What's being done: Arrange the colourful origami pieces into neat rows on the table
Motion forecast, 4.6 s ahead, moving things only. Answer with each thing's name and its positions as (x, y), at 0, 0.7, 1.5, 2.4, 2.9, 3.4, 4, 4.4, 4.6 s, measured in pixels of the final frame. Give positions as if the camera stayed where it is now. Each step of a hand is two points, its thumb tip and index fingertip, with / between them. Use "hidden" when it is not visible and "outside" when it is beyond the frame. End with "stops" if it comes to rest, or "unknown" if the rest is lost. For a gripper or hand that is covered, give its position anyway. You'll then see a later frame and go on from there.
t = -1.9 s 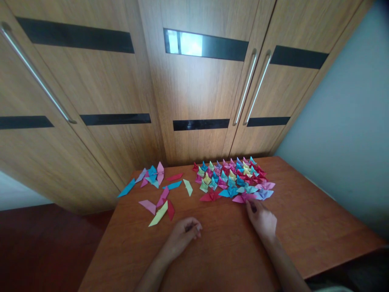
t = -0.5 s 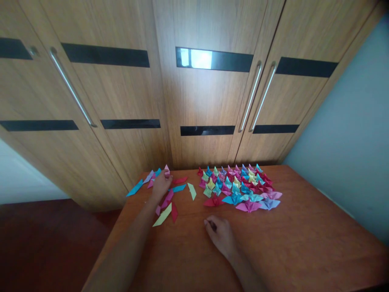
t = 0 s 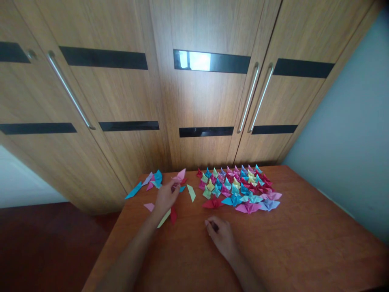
light pink origami crane: (179, 178) (206, 224) (201, 229) (205, 230) (204, 225) (203, 222) (202, 222) (203, 225) (203, 226)
left hand: (179, 186)/(182, 184) (199, 227)/(203, 219) (197, 230)/(199, 234) (199, 231)/(200, 237) (193, 227)/(192, 233) (192, 222)/(190, 231) (195, 222)/(193, 233) (198, 226)/(198, 237) (198, 227)/(198, 236)
right hand: (207, 221)/(208, 229) (212, 220)/(210, 222) (206, 229)/(204, 232) (212, 227)/(211, 233) (219, 220)/(220, 228) (220, 214)/(221, 226) (208, 231)/(209, 235) (211, 234)/(208, 235) (211, 234)/(208, 235)

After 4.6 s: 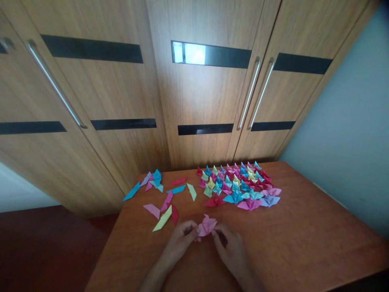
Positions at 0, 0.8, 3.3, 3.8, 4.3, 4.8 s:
light pink origami crane: (207, 225) (228, 209) stops
blue origami crane: (156, 178) (156, 178) hidden (193, 210) (205, 229) (201, 237)
right hand: (215, 233)/(211, 234) (235, 217)/(233, 216) (208, 225)/(209, 233) (207, 223)/(206, 221) (209, 223)/(209, 222) (204, 242)/(203, 249)

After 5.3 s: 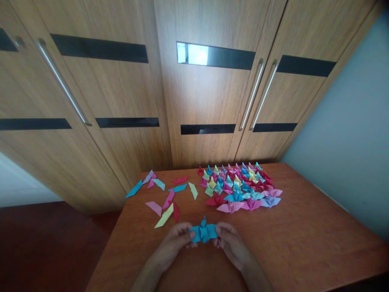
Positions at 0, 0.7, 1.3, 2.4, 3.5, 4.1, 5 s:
blue origami crane: (204, 232) (201, 222) (205, 222) (212, 211) stops
left hand: (195, 233)/(195, 238) (194, 224)/(193, 233) (196, 226)/(195, 235) (194, 225)/(194, 234) (195, 226)/(195, 234) (193, 224)/(193, 232) (161, 217)/(163, 210)
right hand: (217, 228)/(216, 235) (222, 223)/(221, 230) (214, 228)/(212, 233) (217, 216)/(217, 220) (217, 216)/(218, 219) (208, 227)/(208, 233) (207, 230)/(206, 237)

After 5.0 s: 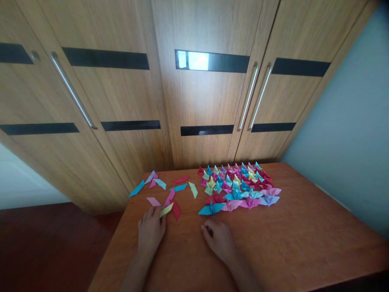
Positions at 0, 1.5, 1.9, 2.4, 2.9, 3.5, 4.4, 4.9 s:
yellow flat origami piece: (167, 210) (215, 224) (216, 221) (227, 217) (229, 216) (230, 220) stops
red flat origami piece: (176, 210) (176, 210) (176, 210) (176, 210) (176, 210) (177, 208) (202, 225) (249, 217)
left hand: (162, 215)/(164, 208) (205, 231)/(210, 224) (217, 261)/(220, 238) (227, 254)/(232, 230) (222, 248)/(227, 228) (179, 211)/(177, 206) (198, 232)/(203, 225) (245, 225)/(249, 224)
right hand: (206, 227)/(205, 234) (227, 231)/(226, 237) (229, 233)/(227, 240) (232, 230)/(228, 236) (232, 231)/(228, 236) (231, 233)/(229, 239) (232, 232)/(230, 238) (259, 231)/(256, 232)

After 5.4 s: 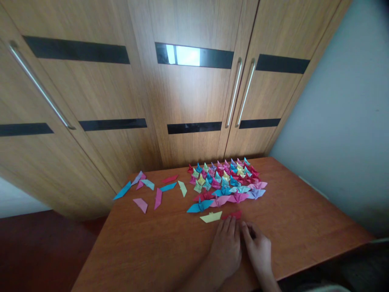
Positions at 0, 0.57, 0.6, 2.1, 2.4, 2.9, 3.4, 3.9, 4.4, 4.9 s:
light pink flat origami piece: (140, 204) (140, 204) (140, 204) (153, 202) (194, 217) (233, 217) (252, 207) stops
left hand: (244, 244)/(243, 223) (241, 239)/(242, 222) (241, 239)/(242, 222) (154, 206)/(150, 196) (193, 220)/(193, 215) (211, 231)/(215, 222) (189, 225)/(192, 219) (188, 224)/(191, 218) (186, 222)/(189, 216) (152, 199)/(149, 197)
right hand: (244, 225)/(241, 226) (243, 226)/(240, 227) (244, 226)/(240, 227) (211, 227)/(210, 234) (205, 223)/(203, 216) (240, 213)/(237, 215) (256, 205)/(261, 203) (254, 205)/(257, 203) (250, 213)/(248, 208) (218, 225)/(213, 221)

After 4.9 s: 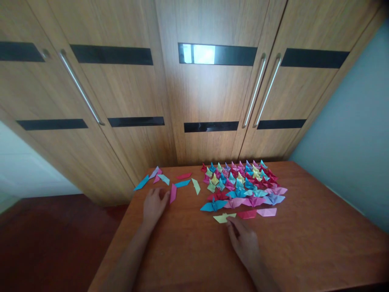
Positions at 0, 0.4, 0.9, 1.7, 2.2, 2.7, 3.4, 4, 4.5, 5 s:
magenta flat origami piece: (173, 193) (175, 191) (183, 196) (233, 216) (288, 210) stops
pale blue flat origami piece: (164, 179) (164, 179) (164, 179) (164, 179) (164, 179) (164, 179) (164, 179) (164, 179) (170, 185) (172, 193)
left hand: (168, 192)/(165, 190) (175, 192)/(173, 193) (179, 199)/(181, 195) (205, 216)/(206, 214) (185, 206)/(186, 204) (185, 206)/(186, 204) (185, 208)/(188, 206) (169, 192)/(171, 190) (170, 187)/(172, 185) (167, 199)/(170, 197)
right hand: (232, 225)/(227, 221) (229, 226)/(224, 223) (233, 222)/(229, 219) (239, 213)/(243, 207) (297, 208)/(301, 207) (296, 206)/(300, 206) (292, 212)/(297, 209) (212, 227)/(206, 228) (210, 230)/(203, 231) (210, 231)/(204, 233)

